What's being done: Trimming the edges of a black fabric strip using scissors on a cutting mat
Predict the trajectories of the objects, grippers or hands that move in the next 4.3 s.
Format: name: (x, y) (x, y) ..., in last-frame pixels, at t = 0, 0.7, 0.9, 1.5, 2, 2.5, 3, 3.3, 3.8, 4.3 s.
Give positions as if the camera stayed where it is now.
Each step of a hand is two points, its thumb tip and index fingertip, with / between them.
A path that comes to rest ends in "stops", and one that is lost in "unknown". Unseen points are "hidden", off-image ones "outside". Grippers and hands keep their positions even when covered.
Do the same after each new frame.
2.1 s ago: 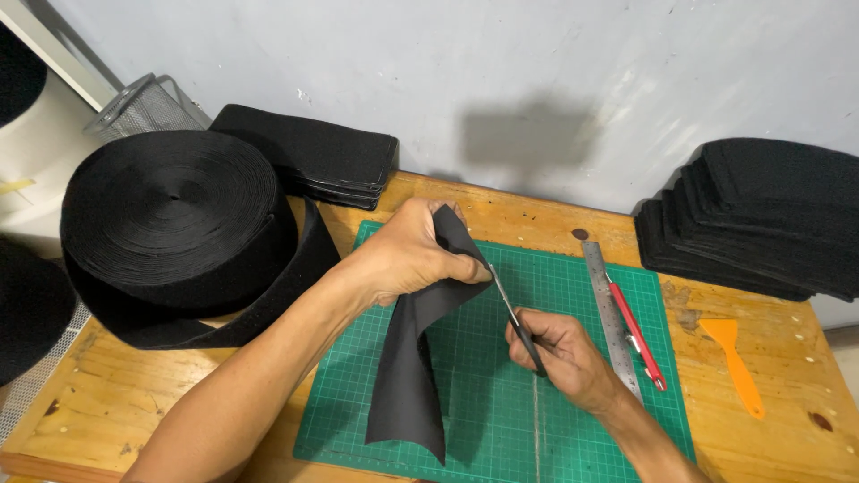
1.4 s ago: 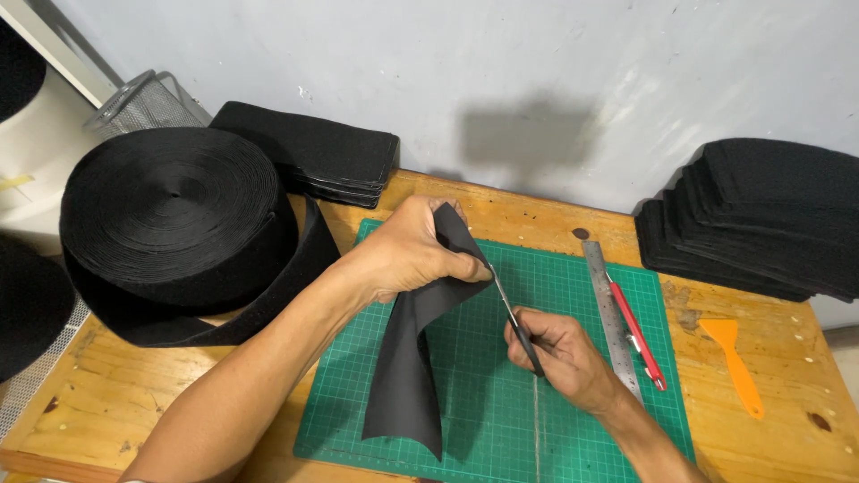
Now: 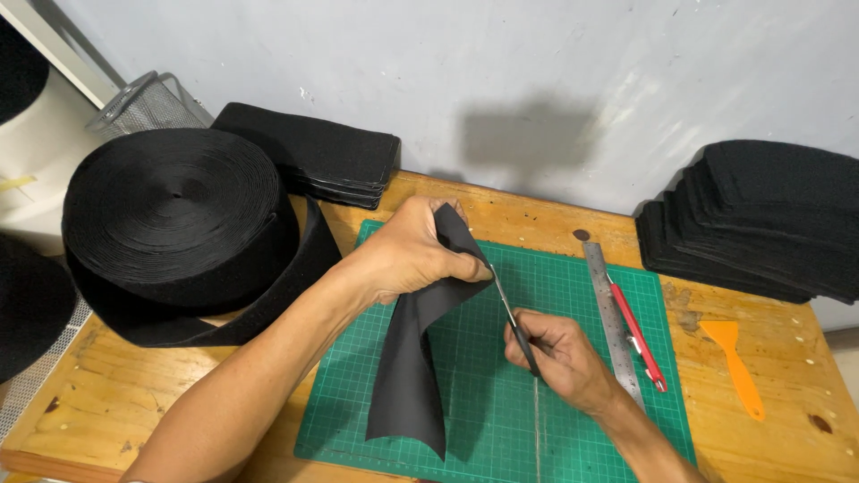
black fabric strip: (407, 329) (407, 330) (407, 330) (405, 329) (411, 326) (450, 317) (475, 335) (479, 339) (469, 340) (442, 329)
black-handled scissors: (511, 317) (510, 317) (512, 318) (510, 317) (515, 316) (562, 291) (550, 301) (540, 306) (549, 299) (536, 309)
left hand: (486, 276)/(454, 247) (487, 280)/(458, 251) (487, 280)/(458, 251) (487, 281)/(454, 248) (491, 270)/(453, 243) (508, 246)/(466, 222) (527, 254)/(468, 243) (529, 256)/(470, 249) (529, 263)/(478, 246) (515, 275)/(476, 239)
right hand: (505, 343)/(515, 363) (502, 345)/(514, 360) (507, 341)/(524, 365) (501, 346)/(515, 362) (508, 335)/(519, 359) (553, 315)/(545, 338) (539, 327)/(539, 341) (528, 330)/(531, 344) (546, 326)/(538, 346) (538, 338)/(541, 354)

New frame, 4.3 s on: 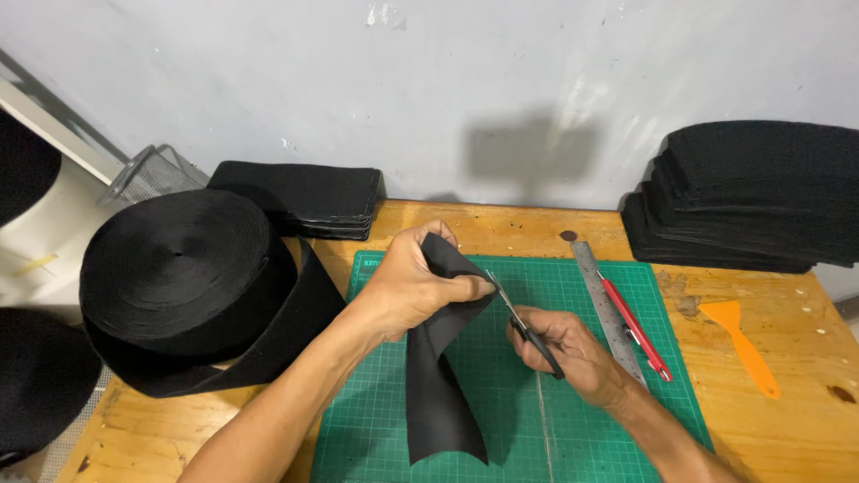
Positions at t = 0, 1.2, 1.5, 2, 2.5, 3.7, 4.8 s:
black fabric strip: (427, 349) (418, 354) (415, 345) (451, 367) (454, 373) (395, 340) (415, 353)
black-handled scissors: (517, 318) (509, 324) (520, 313) (564, 285) (602, 267) (520, 309) (543, 285)
left hand: (490, 288)/(448, 259) (481, 292)/(442, 264) (479, 284)/(436, 259) (506, 296)/(485, 274) (509, 312)/(496, 283) (479, 268)/(467, 282) (489, 300)/(478, 311)
right hand: (519, 346)/(529, 361) (511, 350)/(530, 365) (518, 334)/(521, 358) (547, 305)/(557, 281) (569, 282)/(586, 257) (517, 327)/(529, 344) (527, 315)/(524, 304)

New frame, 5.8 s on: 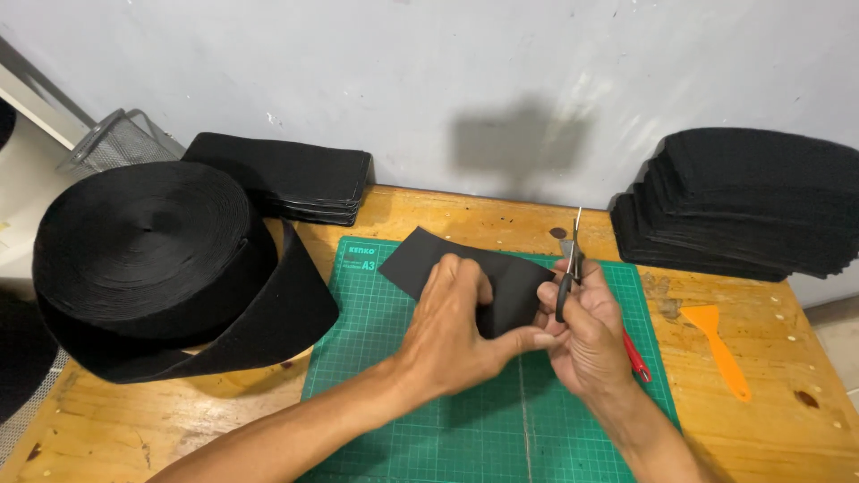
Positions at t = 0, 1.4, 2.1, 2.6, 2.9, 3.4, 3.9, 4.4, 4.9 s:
black fabric strip: (489, 276) (464, 280) (468, 275) (472, 280) (426, 244) (413, 237) (409, 238) (410, 238) (418, 247)
black-handled scissors: (573, 262) (538, 277) (544, 278) (552, 273) (522, 288) (510, 307) stops
left hand: (547, 342)/(481, 303) (505, 283)/(496, 266) (503, 284)/(490, 272) (527, 300)/(511, 264) (485, 254)/(451, 240) (483, 251)/(468, 264) (488, 256)/(478, 259) (491, 259)/(480, 262) (496, 268)/(467, 277)
right hand: (545, 290)/(564, 267) (516, 308)/(547, 276) (521, 309)/(537, 281) (526, 308)/(548, 281) (512, 316)/(512, 322) (506, 329)/(507, 347) (502, 332)/(501, 349) (503, 336)/(502, 347) (497, 339)/(497, 348)

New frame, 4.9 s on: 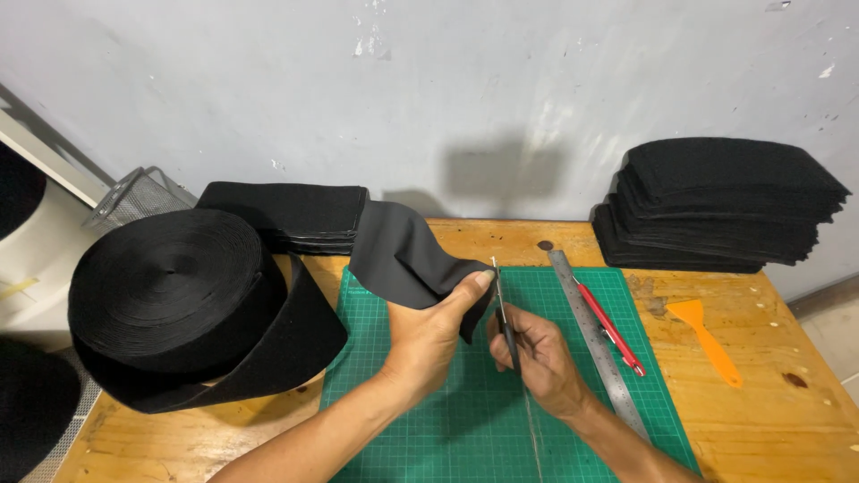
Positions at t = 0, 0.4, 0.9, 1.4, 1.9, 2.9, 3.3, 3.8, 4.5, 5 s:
black fabric strip: (415, 263) (423, 270) (424, 270) (423, 269) (421, 266) (426, 255) (423, 250) (425, 244) stops
left hand: (485, 275)/(460, 285) (489, 278)/(459, 298) (492, 277)/(459, 299) (489, 277)/(470, 289) (491, 276)/(462, 305) (490, 276)/(451, 290) (487, 276)/(451, 288) (484, 275)/(450, 269) (477, 281)/(447, 272) (473, 281)/(435, 267)

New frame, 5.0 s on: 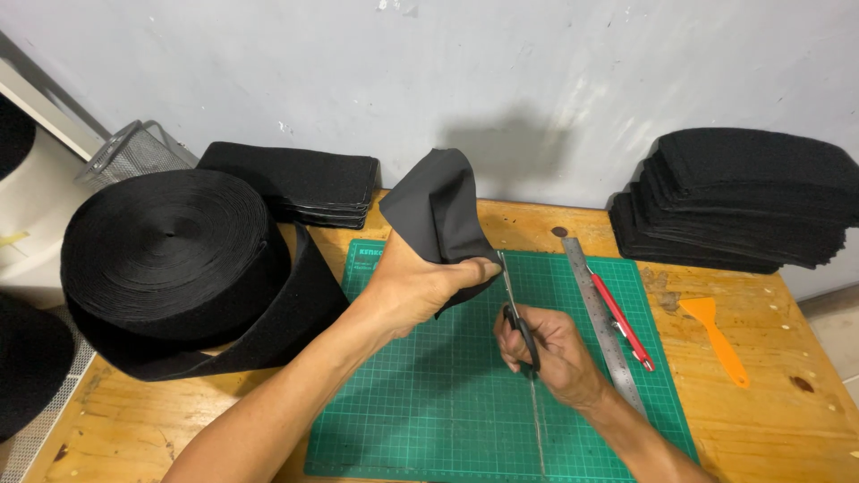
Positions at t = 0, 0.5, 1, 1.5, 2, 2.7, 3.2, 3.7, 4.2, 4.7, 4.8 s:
black fabric strip: (442, 221) (438, 221) (439, 219) (437, 217) (419, 240) (432, 254) (429, 254) (435, 254) (456, 257) (470, 256) (445, 244)
black-handled scissors: (513, 306) (511, 308) (519, 303) (527, 294) (531, 289) (506, 309) (506, 308) (574, 277) (604, 250) (550, 263) (531, 276)
left hand: (495, 266)/(456, 249) (488, 265)/(447, 250) (490, 264)/(455, 251) (489, 248)/(458, 223) (486, 243)/(472, 232) (498, 255)/(482, 254) (495, 253)/(480, 249) (504, 262)/(484, 248) (522, 277)/(496, 267) (469, 223)/(460, 215) (454, 210)/(441, 200)
right hand: (506, 337)/(507, 352) (502, 335)/(510, 354) (517, 334)/(514, 350) (516, 313)/(527, 340) (519, 318)/(507, 325) (486, 325)/(474, 308) (486, 324)/(480, 329) (542, 298)/(538, 286) (573, 268)/(587, 258) (527, 289)/(553, 269) (510, 305)/(535, 277)

